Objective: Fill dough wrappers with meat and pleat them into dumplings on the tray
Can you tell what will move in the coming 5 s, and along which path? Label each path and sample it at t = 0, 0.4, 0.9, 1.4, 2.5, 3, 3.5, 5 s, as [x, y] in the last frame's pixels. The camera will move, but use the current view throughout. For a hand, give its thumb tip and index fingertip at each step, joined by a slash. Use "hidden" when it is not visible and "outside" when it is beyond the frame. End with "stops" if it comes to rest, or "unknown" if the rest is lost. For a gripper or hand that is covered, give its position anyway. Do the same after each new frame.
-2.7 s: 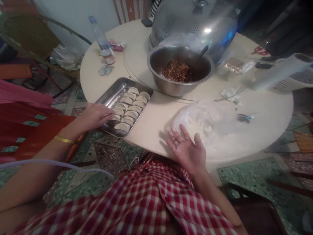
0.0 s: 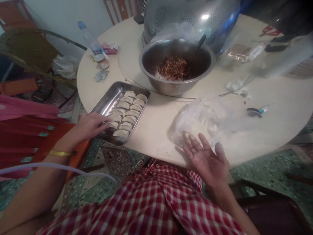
round dough wrapper: hidden hidden hidden [203, 136] [200, 133] [194, 131] [201, 123] [174, 115]
left hand: [107, 123]/[110, 121] [108, 124]/[109, 122] [106, 123]/[103, 126] unknown
right hand: [218, 140]/[200, 135] [219, 140]/[201, 136] [222, 142]/[203, 136] [253, 153]/[240, 143] [217, 139]/[211, 134] [196, 133]/[194, 121] [222, 119]/[207, 102] [195, 45]/[192, 51]

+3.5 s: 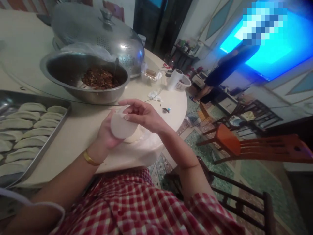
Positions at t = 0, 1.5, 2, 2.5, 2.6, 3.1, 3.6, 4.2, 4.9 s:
round dough wrapper: [123, 124] [104, 123] [103, 123] [103, 123] [103, 122] [101, 119] [101, 117] [101, 116] [103, 117]
metal spoon: [116, 69] [107, 66] [111, 73] [110, 77] [111, 78] [112, 65] [95, 85] [101, 103] [98, 89]
left hand: [117, 108]/[129, 111] [85, 113]/[108, 110] unknown
right hand: [125, 115]/[118, 106] [111, 66]/[110, 70] [111, 72]/[111, 77] [109, 75]/[108, 78] [111, 73]/[111, 76] [124, 47]/[125, 58] [114, 82]/[110, 85] [110, 110]/[111, 117] [121, 88]/[112, 88]

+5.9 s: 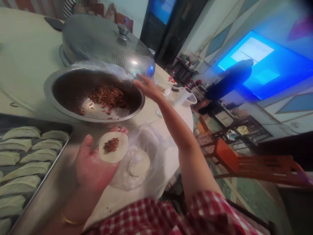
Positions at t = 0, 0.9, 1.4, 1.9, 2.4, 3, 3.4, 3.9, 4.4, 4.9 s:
round dough wrapper: [113, 147] [148, 170] [146, 168] [145, 166] [151, 167] [153, 172] [142, 170] [140, 162] [138, 162] [136, 162]
left hand: [90, 136]/[113, 129] [136, 152]/[150, 146] [132, 150]/[150, 143] [128, 149]/[148, 143] [138, 150]/[153, 145] [140, 152]/[158, 145] [128, 150]/[149, 141] [120, 148]/[146, 142] [114, 147]/[141, 140] [112, 148]/[141, 140]

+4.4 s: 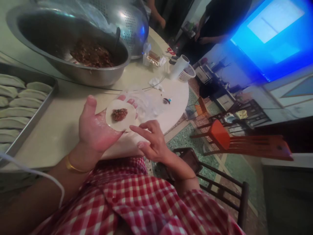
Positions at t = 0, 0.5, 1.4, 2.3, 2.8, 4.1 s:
round dough wrapper: [120, 116] [119, 116] [128, 129] [128, 138] [129, 139] [123, 132]
left hand: [92, 95]/[124, 97] [91, 95]/[124, 97] [115, 105]/[134, 109] [127, 117]/[142, 116] [122, 115]/[135, 111] [118, 131]/[121, 132]
right hand: [137, 145]/[125, 130] [141, 133]/[129, 123] [134, 138]/[129, 139] [134, 137]/[135, 131] [129, 138]/[127, 133] [128, 134]/[122, 133]

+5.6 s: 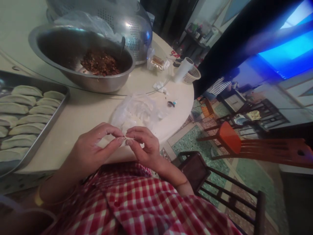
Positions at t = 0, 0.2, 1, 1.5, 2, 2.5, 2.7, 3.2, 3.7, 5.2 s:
round dough wrapper: [125, 139] [125, 140] [125, 135] [124, 134] [123, 134] [123, 134] [124, 133] [129, 134] [129, 135] [131, 134]
left hand: [119, 137]/[121, 138] [120, 137]/[120, 137] [120, 136]/[124, 136] [121, 135]/[124, 132] [120, 134]/[122, 136] [118, 133]/[118, 135] [121, 134]/[121, 127] [122, 128]/[124, 128] [129, 135]/[128, 134] [130, 135]/[131, 132]
right hand: [128, 141]/[123, 139] [125, 143]/[122, 138] [127, 137]/[124, 134] [128, 136]/[123, 133] [127, 136]/[122, 131] [131, 133]/[126, 130] [132, 134]/[125, 127] [139, 133]/[135, 126] [138, 130]/[136, 133] [143, 130]/[139, 133]

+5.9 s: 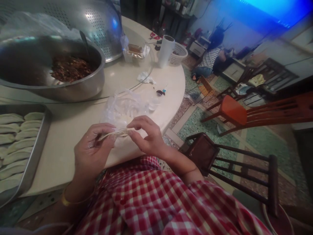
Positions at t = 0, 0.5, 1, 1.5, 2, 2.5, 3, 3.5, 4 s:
round dough wrapper: [115, 134] [113, 134] [115, 134] [117, 136] [116, 135] [116, 134] [138, 142] stops
left hand: [114, 134]/[113, 132] [115, 134]/[114, 132] [116, 134]/[114, 133] [121, 136]/[121, 134] [121, 134]/[119, 133] [121, 133]/[124, 130] [137, 144]/[141, 143] [142, 146]/[144, 143] [140, 146]/[145, 139]
right hand: [128, 131]/[127, 131] [124, 137]/[123, 137] [129, 134]/[127, 131] [126, 130]/[126, 133] [128, 136]/[123, 134] [138, 131]/[127, 120] [137, 116]/[116, 119] [139, 122]/[130, 119] [141, 123]/[131, 119]

